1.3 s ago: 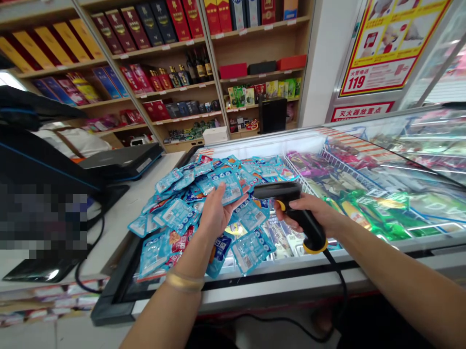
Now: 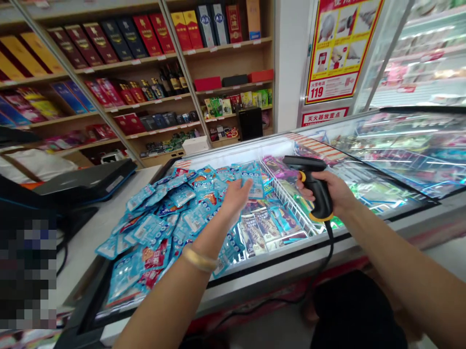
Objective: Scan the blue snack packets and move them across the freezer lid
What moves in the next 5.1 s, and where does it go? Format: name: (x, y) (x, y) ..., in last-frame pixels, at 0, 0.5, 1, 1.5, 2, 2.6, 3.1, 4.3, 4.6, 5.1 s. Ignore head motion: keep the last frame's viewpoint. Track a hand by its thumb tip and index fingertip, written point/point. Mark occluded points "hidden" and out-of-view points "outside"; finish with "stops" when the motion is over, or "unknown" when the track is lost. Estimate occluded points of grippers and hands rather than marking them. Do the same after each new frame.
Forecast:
black and yellow barcode scanner: (312, 178) (323, 184) (274, 190) (254, 208) (255, 207) (253, 214) (261, 203) (271, 188) (246, 203) (246, 206)
blue snack packet: (253, 186) (263, 185) (273, 185) (282, 184) stops
blue snack packet: (229, 249) (229, 249) (229, 249) (229, 249) (204, 214) (202, 210) (210, 205) (278, 191) (291, 188) (291, 188)
right hand: (309, 177)/(302, 177) (321, 181)/(315, 182) (270, 189)/(266, 191) (248, 206)/(243, 210) (250, 205)/(245, 208) (244, 214)/(244, 220) (257, 202)/(255, 206) (267, 185)/(264, 188) (240, 199)/(237, 203) (240, 203)/(237, 206)

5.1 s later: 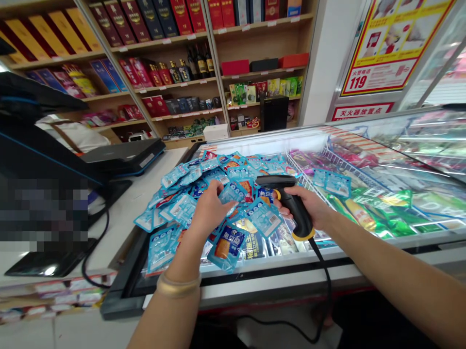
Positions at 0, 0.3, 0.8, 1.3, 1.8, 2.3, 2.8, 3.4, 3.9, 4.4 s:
black and yellow barcode scanner: (288, 196) (287, 199) (286, 204) (285, 204) (315, 186) (404, 183) (370, 181) (301, 200) (301, 201) (302, 206)
blue snack packet: (232, 195) (225, 188) (230, 190) (231, 190) (254, 179) (328, 175) (329, 180) stops
blue snack packet: (264, 217) (264, 217) (264, 217) (264, 217) (264, 217) (264, 217) (264, 217) (264, 217) (249, 198) (244, 194)
left hand: (234, 201)/(223, 193) (224, 184)/(218, 188) (229, 186)/(222, 190) (229, 185)/(221, 190) (252, 175)/(243, 180) (320, 174)/(316, 172) (290, 175)/(288, 167) (264, 215)/(250, 205) (252, 201)/(241, 193) (245, 189)/(238, 183)
right hand: (282, 191)/(276, 195) (282, 196)/(276, 201) (278, 202)/(275, 208) (276, 203)/(274, 212) (308, 182)/(302, 187) (398, 178)/(389, 178) (364, 175)/(358, 177) (294, 196)/(288, 202) (297, 198)/(291, 204) (293, 203)/(289, 210)

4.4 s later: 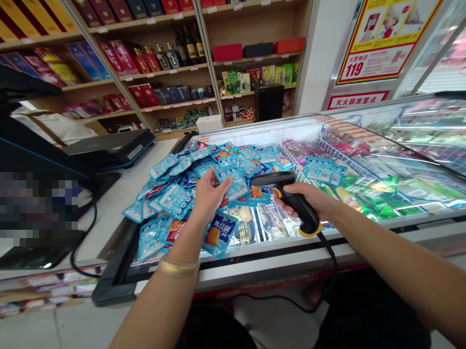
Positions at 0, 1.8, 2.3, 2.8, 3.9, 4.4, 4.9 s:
black and yellow barcode scanner: (290, 193) (377, 175) (326, 183) (308, 199) (304, 214) (297, 220) (298, 218)
blue snack packet: (232, 183) hidden hidden (326, 174) stops
blue snack packet with navy label: (219, 233) (219, 233) (219, 233) (219, 233) (226, 206) (230, 201) (230, 202)
left hand: (234, 178)/(228, 173) (296, 148)/(292, 139) unknown
right hand: (281, 191)/(278, 198) (370, 170)/(360, 172) (323, 178)/(314, 182) (303, 196)/(294, 198) (299, 211)/(291, 213) (289, 218)/(284, 223) (287, 215)/(284, 221)

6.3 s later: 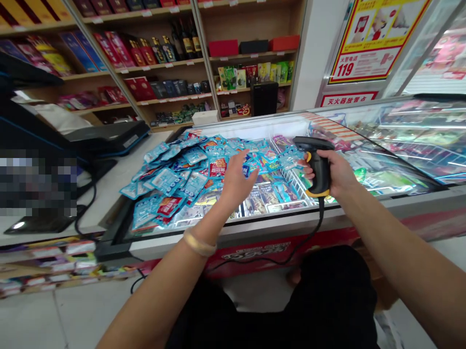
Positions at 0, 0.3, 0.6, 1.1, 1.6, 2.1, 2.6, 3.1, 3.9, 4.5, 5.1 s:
black and yellow barcode scanner: (317, 159) (258, 185) (239, 199) (236, 202) (238, 203) (236, 206) (234, 208) (291, 179) (338, 169) (271, 186) (249, 198)
blue snack packet with red label: (168, 207) (169, 208) (170, 209) (168, 214) (175, 209) (187, 199) (185, 199) (238, 176) (294, 165) hidden hidden
left hand: (255, 170)/(251, 153) (178, 196)/(169, 183) (179, 215)/(175, 201) (160, 204)/(170, 199) (177, 217)/(183, 204) (180, 189)/(183, 202) (178, 189)/(181, 202) (232, 164)/(229, 176) (297, 176)/(288, 161) (204, 193)/(195, 181) (199, 203)/(186, 194)
right hand: (313, 154)/(307, 156) (253, 180)/(249, 186) (231, 196)/(229, 201) (231, 199)/(229, 203) (230, 199)/(227, 204) (227, 204)/(227, 211) (224, 207)/(226, 216) (284, 176)/(279, 179) (334, 164)/(329, 165) (266, 181)/(262, 185) (244, 195)/(241, 200)

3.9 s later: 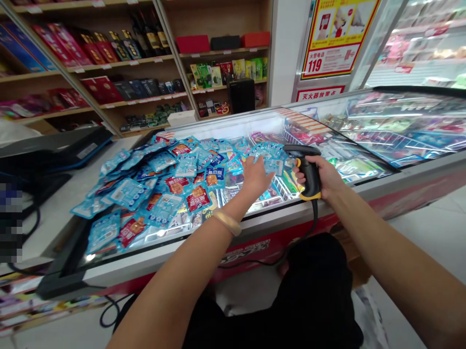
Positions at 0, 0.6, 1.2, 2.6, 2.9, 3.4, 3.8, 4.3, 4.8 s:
black and yellow barcode scanner: (307, 164) (243, 188) (220, 204) (257, 181) (300, 164) (306, 164) (269, 174) (236, 190) (237, 193)
blue snack packet: (165, 208) (165, 208) (161, 205) (211, 177) (264, 161) (268, 160) hidden hidden hidden
blue snack packet with red label: (197, 199) (197, 199) (197, 199) (197, 199) (197, 199) (197, 199) (199, 200) (201, 201) (175, 192)
left hand: (273, 174)/(263, 159) (175, 203)/(165, 191) (171, 214)/(154, 207) (216, 187)/(204, 186) (265, 169)/(252, 155) (280, 177)/(263, 158) (218, 189)/(207, 166) (208, 210)/(204, 194) (168, 199)/(172, 209)
right hand: (303, 160)/(299, 161) (237, 184)/(233, 189) (214, 201)/(212, 207) (252, 181)/(246, 183) (296, 162)/(290, 164) (304, 162)/(296, 163) (266, 170)/(260, 173) (231, 187)/(228, 189) (232, 191)/(227, 194)

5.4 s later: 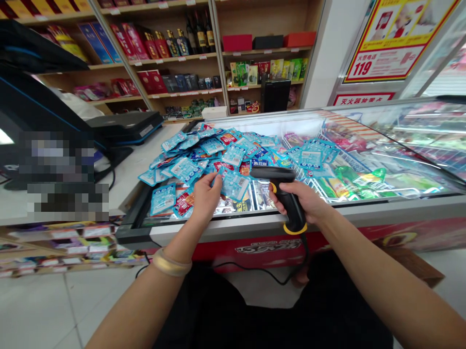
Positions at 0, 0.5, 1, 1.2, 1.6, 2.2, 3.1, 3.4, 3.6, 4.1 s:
black and yellow barcode scanner: (282, 189) (277, 194) (279, 192) (305, 179) (366, 159) (350, 158) (272, 176) (275, 174) (286, 176) (285, 177)
blue snack packet with red label: (234, 185) (229, 187) (229, 186) (243, 176) (314, 154) hidden hidden hidden hidden hidden
blue snack packet with red label: (184, 204) (184, 204) (184, 204) (184, 204) (184, 204) (184, 204) (191, 198) (200, 176) (225, 169) (238, 171)
left hand: (224, 175)/(224, 181) (216, 176)/(218, 175) (217, 175)/(217, 175) (233, 169)/(231, 171) (309, 149)/(303, 146) (262, 157)/(261, 150) (197, 205)/(191, 188) (186, 165)/(201, 167) (220, 163)/(229, 161) (243, 171)/(244, 168)
right hand: (276, 187)/(273, 190) (268, 196)/(269, 200) (271, 191)/(270, 195) (298, 175)/(292, 179) (363, 153)/(355, 158) (346, 154)/(340, 156) (267, 170)/(262, 174) (270, 170)/(265, 174) (281, 171)/(276, 177) (280, 174)/(278, 179)

